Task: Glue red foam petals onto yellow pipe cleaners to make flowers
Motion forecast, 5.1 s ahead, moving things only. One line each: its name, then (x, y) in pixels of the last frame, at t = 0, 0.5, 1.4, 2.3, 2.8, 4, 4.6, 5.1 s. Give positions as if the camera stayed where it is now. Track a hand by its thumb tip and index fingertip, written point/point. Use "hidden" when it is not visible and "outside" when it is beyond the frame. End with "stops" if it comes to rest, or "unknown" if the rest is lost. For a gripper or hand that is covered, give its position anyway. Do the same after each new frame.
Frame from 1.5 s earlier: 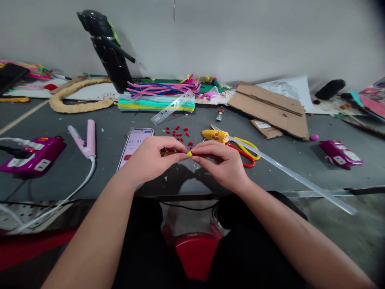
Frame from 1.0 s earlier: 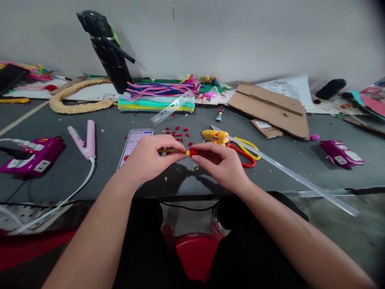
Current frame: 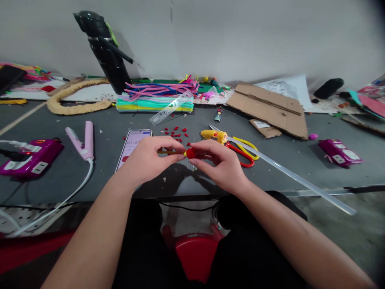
left hand: (174, 159)/(176, 157) (174, 159)/(179, 160) (175, 159)/(179, 159) (178, 161)/(180, 161) (177, 162)/(176, 164) (179, 165)/(176, 171) stops
right hand: (185, 165)/(181, 149) (184, 167)/(180, 153) (185, 168)/(179, 152) (184, 162)/(180, 156) (184, 169)/(178, 150) (184, 167)/(179, 159) (186, 162)/(180, 157) (188, 160)/(185, 161)

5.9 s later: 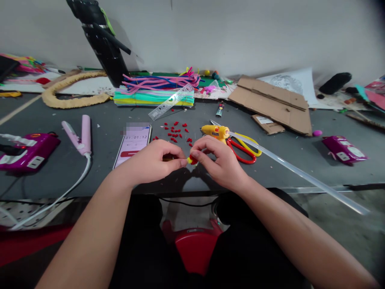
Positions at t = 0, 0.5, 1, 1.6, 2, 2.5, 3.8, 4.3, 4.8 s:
yellow pipe cleaner flower with red petals: (190, 161) (190, 160) (185, 147) (183, 139) (187, 140) (179, 138) (180, 139) stops
yellow hot glue gun: (217, 131) (217, 131) (217, 131) (217, 134) (215, 134) (220, 137) (215, 142) stops
left hand: (178, 166)/(175, 172) (177, 166)/(174, 173) (173, 154)/(171, 159) (169, 146)/(170, 151) (176, 147)/(175, 152) (168, 145)/(168, 150) (169, 147)/(169, 151) (169, 147)/(169, 152) (168, 148)/(169, 154)
right hand: (185, 156)/(184, 161) (187, 153)/(186, 156) (188, 158)/(184, 159) (218, 163)/(238, 170) (202, 148)/(211, 150) (204, 154)/(205, 156) (200, 158)/(197, 153) stops

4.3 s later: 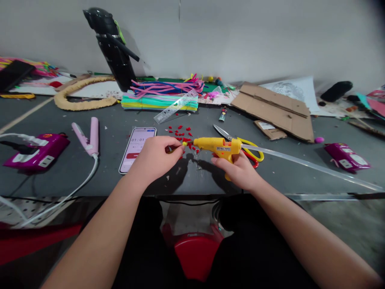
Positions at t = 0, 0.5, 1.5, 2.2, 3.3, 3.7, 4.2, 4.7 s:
yellow pipe cleaner flower with red petals: (185, 144) (185, 144) (180, 140) (185, 142) (193, 148) (194, 149) (195, 151) (198, 152)
yellow hot glue gun: (219, 147) (219, 147) (219, 150) (222, 137) stops
left hand: (174, 151)/(174, 156) (173, 151)/(173, 157) (170, 147)/(168, 153) (177, 149)/(172, 157) (182, 155)/(181, 162) (183, 157)/(181, 165) (185, 158)/(181, 166) (187, 160)/(185, 167)
right hand: (204, 162)/(200, 157) (204, 162)/(199, 158) (206, 164)/(206, 164) (206, 149)/(217, 154) (197, 159)/(195, 152) (199, 161)/(191, 156) (199, 153)/(198, 155) (197, 151)/(197, 154)

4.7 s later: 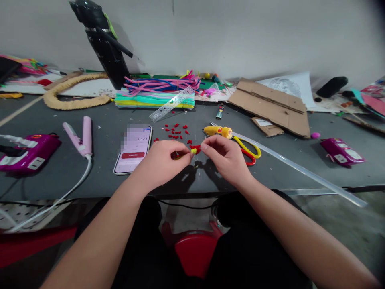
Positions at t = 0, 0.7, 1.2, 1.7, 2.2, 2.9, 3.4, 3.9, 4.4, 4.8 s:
left hand: (183, 159)/(181, 165) (183, 158)/(182, 164) (183, 156)/(183, 161) (185, 155)/(184, 158) (182, 155)/(181, 158) (183, 156)/(182, 158) (182, 156)/(182, 158) (185, 157)/(183, 159) (183, 154)/(183, 155) (186, 155)/(185, 156)
right hand: (194, 149)/(194, 152) (192, 151)/(193, 154) (192, 151)/(193, 152) (194, 150)/(194, 151) (195, 155)/(186, 146) (193, 157)/(189, 148) (194, 155)/(193, 151) (195, 156)/(195, 151) (193, 163)/(197, 140) (189, 165)/(193, 146)

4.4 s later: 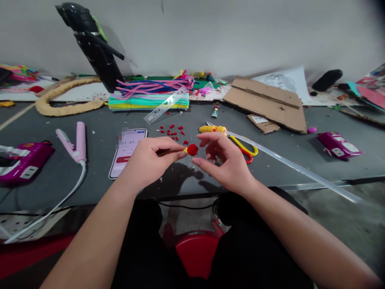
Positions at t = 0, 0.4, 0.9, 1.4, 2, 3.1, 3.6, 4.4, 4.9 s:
yellow pipe cleaner flower with red petals: (189, 149) (190, 152) (191, 153) (191, 153) (164, 136) (175, 140) (180, 143) (184, 148) (185, 148)
left hand: (177, 156)/(177, 157) (179, 157)/(179, 158) (181, 159)/(181, 160) (180, 159)/(179, 159) (153, 145)/(153, 145) (160, 147)/(165, 147) (163, 151)/(170, 151) (167, 156)/(174, 157) (169, 156)/(175, 157)
right hand: (186, 165)/(189, 141) (183, 167)/(186, 147) (184, 166)/(185, 154) (185, 163)/(183, 151) (177, 162)/(171, 160) (177, 161)/(173, 159) (186, 152)/(179, 148) (187, 149)/(184, 151) (185, 150)/(184, 153)

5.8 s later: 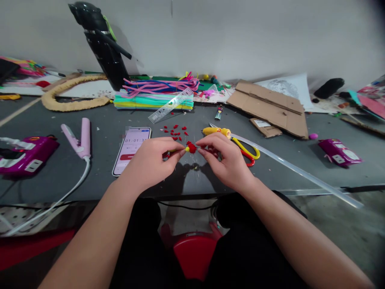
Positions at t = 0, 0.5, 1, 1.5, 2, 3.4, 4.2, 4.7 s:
left hand: (173, 155)/(177, 157) (174, 158)/(179, 159) (174, 158)/(178, 160) (174, 159)/(177, 161) (175, 159)/(178, 162) (177, 157)/(181, 160) stops
right hand: (194, 153)/(186, 149) (193, 153)/(189, 156) (193, 156)/(187, 155) (192, 154)/(190, 157) (193, 153)/(191, 155) (191, 153)/(190, 149) (190, 158)/(184, 150) (190, 159)/(186, 151)

